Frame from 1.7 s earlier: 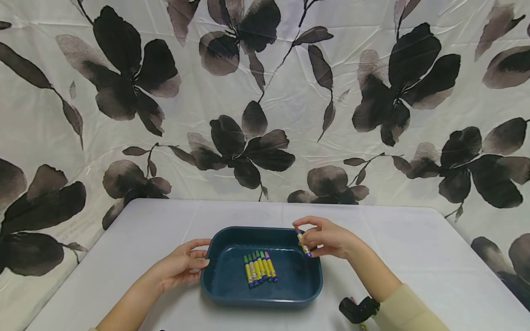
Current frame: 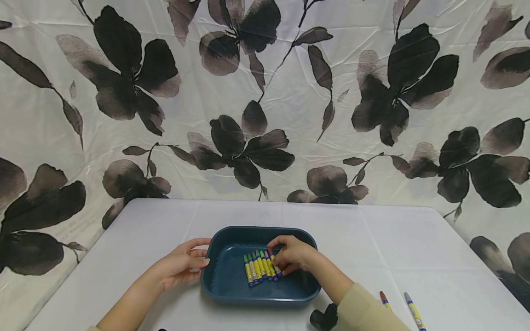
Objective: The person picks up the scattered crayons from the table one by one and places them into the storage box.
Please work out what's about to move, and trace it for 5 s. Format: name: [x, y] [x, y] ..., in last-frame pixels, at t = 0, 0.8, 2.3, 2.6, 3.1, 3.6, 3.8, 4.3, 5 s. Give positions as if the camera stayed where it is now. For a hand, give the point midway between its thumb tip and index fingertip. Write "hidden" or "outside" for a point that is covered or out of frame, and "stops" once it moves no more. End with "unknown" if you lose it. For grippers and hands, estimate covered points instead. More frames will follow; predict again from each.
right hand: [262, 254] [264, 253] [316, 226] [329, 228] [353, 232] [372, 242] [382, 248] [400, 257] [404, 284]

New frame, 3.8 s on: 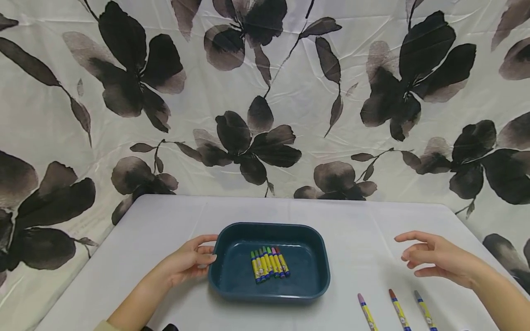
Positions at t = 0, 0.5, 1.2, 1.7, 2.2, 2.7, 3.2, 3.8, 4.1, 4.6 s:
gray crayon with yellow wrapper: [426, 310] [426, 310] [426, 310] [426, 310] [423, 310] [421, 309] [408, 292] [394, 273] [385, 263] [357, 252]
right hand: [391, 246] [409, 255] [413, 282] [411, 295] [403, 297] [399, 294] [388, 278] [374, 258] [366, 248] [340, 237]

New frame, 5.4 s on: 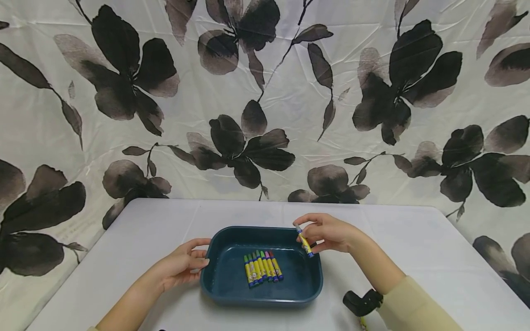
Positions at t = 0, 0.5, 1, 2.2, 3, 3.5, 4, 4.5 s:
gray crayon with yellow wrapper: [305, 242] [281, 235] [256, 229] [231, 264] [233, 267] [221, 273] stops
right hand: [290, 228] [267, 222] [242, 217] [218, 252] [219, 258] [225, 253] [232, 240] [242, 231]

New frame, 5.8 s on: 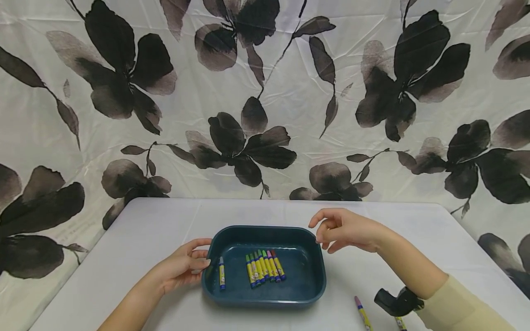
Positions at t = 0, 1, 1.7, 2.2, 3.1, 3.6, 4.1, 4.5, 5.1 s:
red-brown crayon with yellow wrapper: [397, 316] [397, 316] [397, 316] [397, 316] [397, 316] [396, 315] [397, 313] [396, 302] [390, 288]
right hand: [306, 233] [357, 243] [371, 269] [376, 284] [374, 297] [375, 302] [378, 300] [378, 289] [370, 273]

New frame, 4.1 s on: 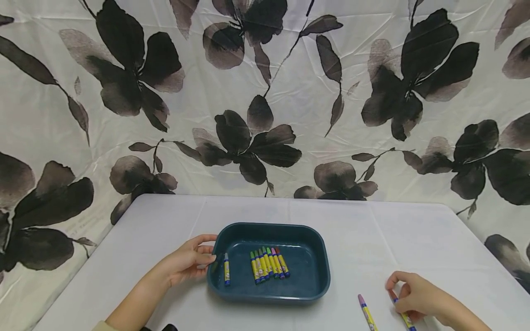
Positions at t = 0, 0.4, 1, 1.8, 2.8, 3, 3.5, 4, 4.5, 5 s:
red-brown crayon with yellow wrapper: [402, 310] [400, 299] [394, 285] [381, 270] [359, 254] [353, 253] [337, 244] [320, 241] [297, 246] [288, 256]
right hand: [382, 298] [382, 287] [374, 271] [363, 256] [343, 241] [337, 241] [322, 233] [305, 229] [284, 234] [274, 243]

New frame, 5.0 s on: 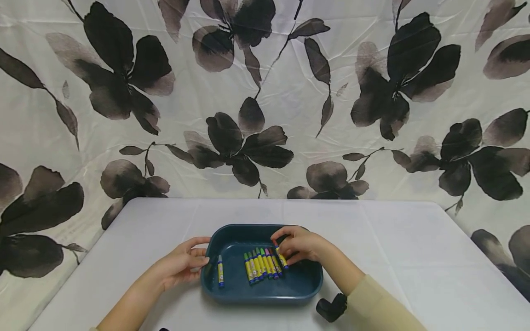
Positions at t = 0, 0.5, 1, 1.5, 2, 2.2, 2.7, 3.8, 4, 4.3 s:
right hand: [267, 244] [268, 252] [267, 250] [270, 243] [276, 237] [279, 235] [297, 238] [327, 259] [329, 262] [333, 264]

